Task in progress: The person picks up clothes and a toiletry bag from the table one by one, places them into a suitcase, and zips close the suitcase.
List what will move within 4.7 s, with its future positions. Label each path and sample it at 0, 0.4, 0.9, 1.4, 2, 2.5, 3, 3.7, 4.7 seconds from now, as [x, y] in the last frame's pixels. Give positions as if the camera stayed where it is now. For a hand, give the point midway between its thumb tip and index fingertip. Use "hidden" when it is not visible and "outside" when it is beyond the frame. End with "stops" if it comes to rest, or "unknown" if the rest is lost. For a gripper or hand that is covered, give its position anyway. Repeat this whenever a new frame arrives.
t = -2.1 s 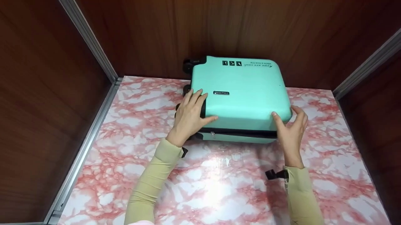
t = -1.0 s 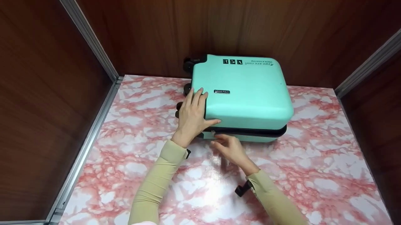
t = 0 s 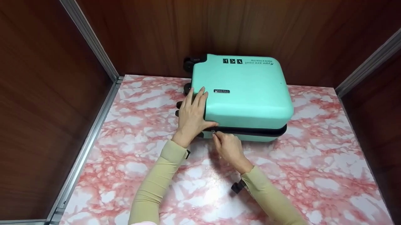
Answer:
right hand: [219, 136] [225, 136] [237, 137] [255, 138] [283, 139] [290, 137] [295, 134] [296, 124] [292, 93]

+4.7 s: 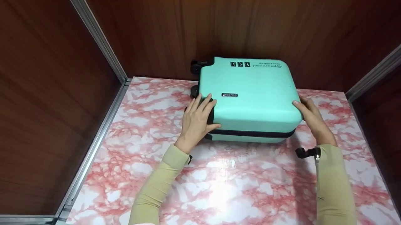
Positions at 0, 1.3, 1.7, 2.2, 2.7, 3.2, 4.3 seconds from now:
mint green hard-shell suitcase: [249, 99] [237, 108] [237, 108] [238, 108] [238, 108] [237, 111] [245, 109]
left hand: [222, 112] [196, 103] [193, 115] [207, 119] [210, 120] [204, 116] [205, 93]
right hand: [301, 96] [285, 123] [296, 104] [297, 86] [291, 85] [292, 95] [294, 125]

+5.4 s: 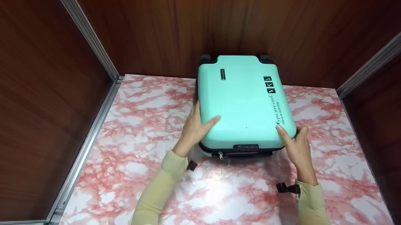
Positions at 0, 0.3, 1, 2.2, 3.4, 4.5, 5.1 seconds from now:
right hand: [290, 125] [291, 122] [291, 123] [274, 135] [221, 149] [222, 150] [226, 152]

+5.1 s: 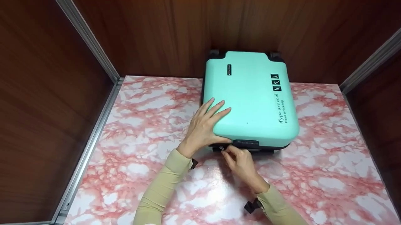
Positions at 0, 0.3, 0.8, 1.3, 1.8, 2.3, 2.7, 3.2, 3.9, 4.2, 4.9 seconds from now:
right hand: [227, 151] [234, 153] [258, 154] [275, 155] [293, 153] [300, 141] [300, 131] [300, 131] [300, 123] stops

